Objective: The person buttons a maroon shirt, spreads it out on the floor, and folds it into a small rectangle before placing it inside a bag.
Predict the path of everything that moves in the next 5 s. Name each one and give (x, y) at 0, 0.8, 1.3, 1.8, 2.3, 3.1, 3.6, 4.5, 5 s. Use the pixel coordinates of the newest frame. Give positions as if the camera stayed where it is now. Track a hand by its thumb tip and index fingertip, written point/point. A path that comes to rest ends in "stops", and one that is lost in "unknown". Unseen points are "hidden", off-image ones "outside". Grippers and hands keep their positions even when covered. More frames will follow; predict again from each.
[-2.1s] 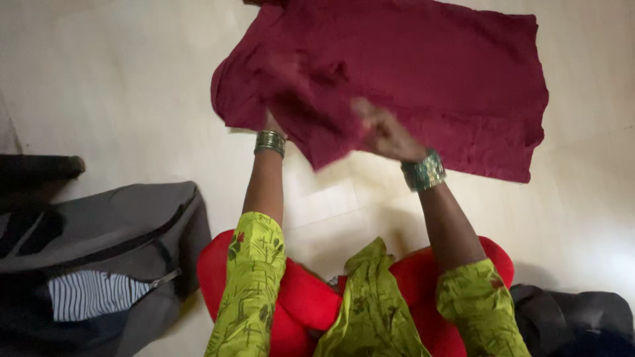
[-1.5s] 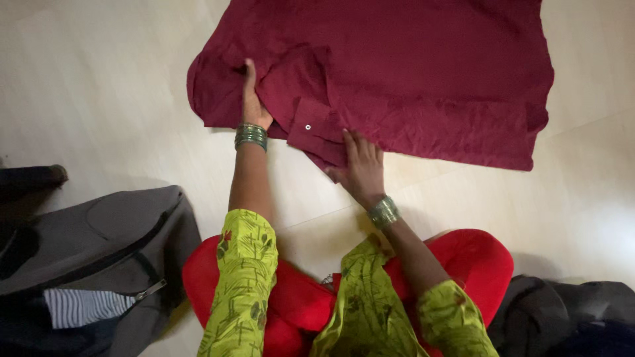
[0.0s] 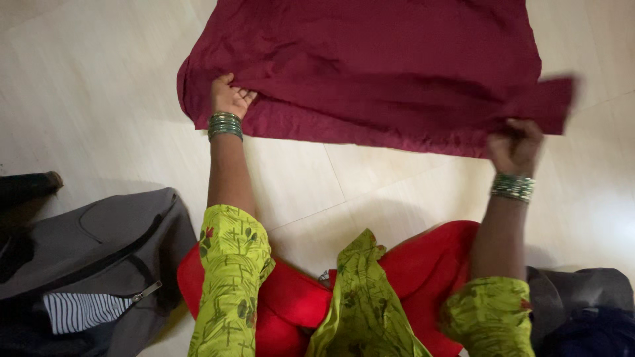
maroon shirt: (367, 61) (367, 60) (368, 62) (363, 56) (357, 52) (354, 67) (353, 69) (358, 98) (359, 102)
left hand: (230, 74)/(241, 79) (228, 89)/(229, 89) (229, 97)/(233, 91) (319, 96)/(332, 71) (261, 82)/(241, 58) (243, 137)/(240, 108) (239, 127)/(234, 105) (248, 155)/(247, 134) (261, 152)/(258, 150)
right hand: (524, 123)/(524, 123) (515, 145)/(516, 139) (506, 135)/(524, 113) (350, 109)/(355, 82) (442, 104)/(470, 88) (421, 146)/(424, 115) (398, 154)/(422, 123) (444, 168)/(448, 145) (428, 164)/(445, 152)

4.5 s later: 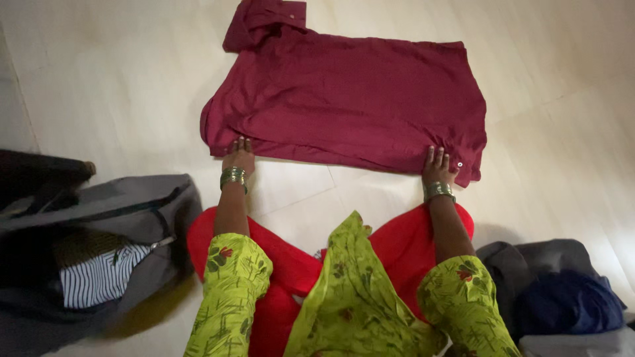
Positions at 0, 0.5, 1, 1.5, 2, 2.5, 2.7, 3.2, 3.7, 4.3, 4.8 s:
maroon shirt: (347, 102) (348, 106) (354, 131) (356, 116) (363, 106) (356, 136) (348, 150) (342, 151) (340, 151) (326, 148) (321, 150)
left hand: (247, 155)/(247, 136) (259, 152)/(257, 150) (321, 122)/(315, 100) (266, 80)/(264, 68) (270, 26)/(278, 10) (268, 106)/(280, 88) (267, 144)/(279, 122) (263, 155)/(251, 111) (238, 147)/(234, 136) (189, 134)/(177, 122) (221, 150)/(225, 115)
right hand: (430, 166)/(432, 144) (414, 162)/(430, 151) (341, 125)/(349, 103) (453, 82)/(471, 67) (489, 43)/(483, 38) (477, 115)/(474, 112) (458, 145)/(458, 143) (436, 163)/(440, 154) (274, 156)/(289, 128) (233, 190)/(233, 182) (275, 237)/(254, 215)

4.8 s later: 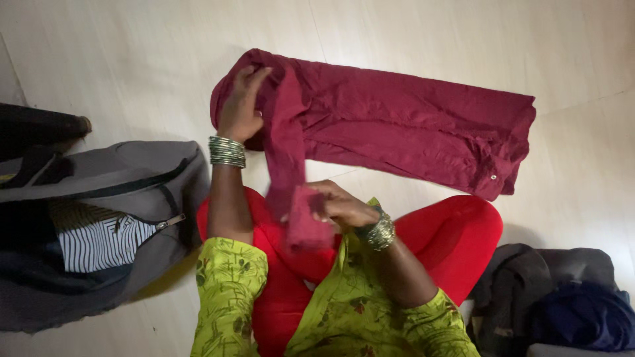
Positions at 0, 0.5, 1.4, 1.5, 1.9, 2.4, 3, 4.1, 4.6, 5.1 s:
left hand: (260, 112)/(269, 72) (273, 140)/(279, 115) (273, 86)/(268, 85) (274, 86)/(268, 86) (272, 81)/(265, 80) (276, 68)/(267, 69) (274, 58)/(260, 58) (303, 107)/(282, 84) (337, 121)/(329, 95) (337, 120)/(324, 93)
right hand: (317, 212)/(296, 186) (446, 163)/(444, 168) (570, 137)/(558, 136) (553, 134)/(550, 132) (554, 144)/(560, 137) (550, 142)/(547, 145) (525, 138)/(531, 130) (394, 115)/(412, 94) (340, 124)/(352, 100) (419, 122)/(442, 100)

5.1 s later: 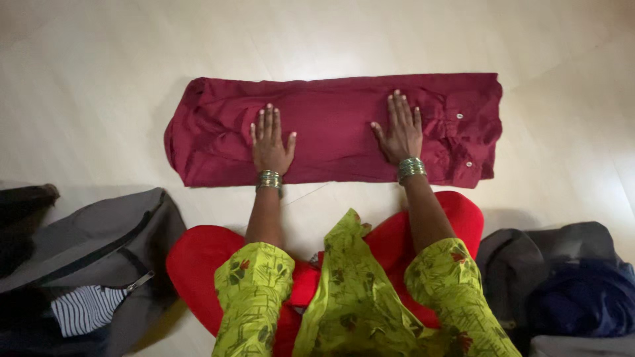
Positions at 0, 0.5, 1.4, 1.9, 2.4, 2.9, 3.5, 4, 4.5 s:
left hand: (294, 132)/(276, 108) (296, 133)/(280, 109) (299, 131)/(283, 105) (410, 124)/(401, 98) (325, 118)/(317, 94) (225, 113)/(198, 94) (367, 136)/(357, 108) (285, 118)/(268, 96) (383, 127)/(379, 102)
right hand: (374, 121)/(393, 95) (416, 111)/(439, 90) (419, 110)/(440, 89) (418, 108)/(438, 88) (417, 114)/(439, 94) (422, 112)/(443, 92) (411, 113)/(432, 93) (408, 113)/(429, 93) (416, 112)/(429, 92)

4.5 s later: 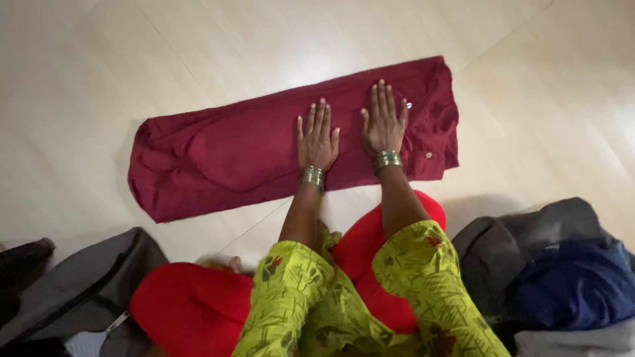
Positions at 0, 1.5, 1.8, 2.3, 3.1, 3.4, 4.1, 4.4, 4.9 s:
maroon shirt: (296, 141) (294, 145) (298, 145) (296, 144) (296, 146) (297, 147) (302, 144) (298, 147) (285, 149)
left hand: (337, 130)/(327, 106) (387, 114)/(386, 107) (413, 146)/(413, 123) (387, 143)/(384, 118) (382, 146)/(376, 122) (321, 152)/(310, 131) (344, 160)/(324, 137) (393, 164)/(385, 138) (381, 142)/(377, 125)
right hand: (364, 109)/(375, 85) (438, 121)/(441, 114) (439, 116)/(449, 108) (397, 133)/(405, 105) (401, 128)/(407, 103) (402, 128)/(407, 104) (439, 110)/(472, 99) (423, 110)/(458, 105) (397, 120)/(417, 106)

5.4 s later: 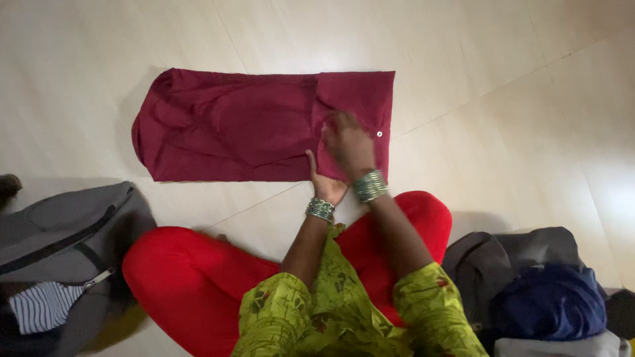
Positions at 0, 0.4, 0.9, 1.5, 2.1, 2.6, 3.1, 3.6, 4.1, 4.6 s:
left hand: (304, 156)/(333, 147) (331, 156)/(329, 147) (321, 118)/(315, 105) (333, 88)/(326, 88) (333, 80)/(326, 82) (341, 94)/(323, 70) (333, 116)/(335, 93) (328, 116)/(325, 98) (335, 135)/(331, 111) (339, 136)/(332, 109)
right hand: (327, 135)/(339, 116) (343, 126)/(359, 99) (339, 130)/(350, 103) (336, 132)/(361, 101) (337, 132)/(364, 104) (342, 134)/(347, 121) (359, 140)/(358, 129) (338, 136)/(343, 125) (337, 131)/(350, 109) (332, 94)/(339, 70)

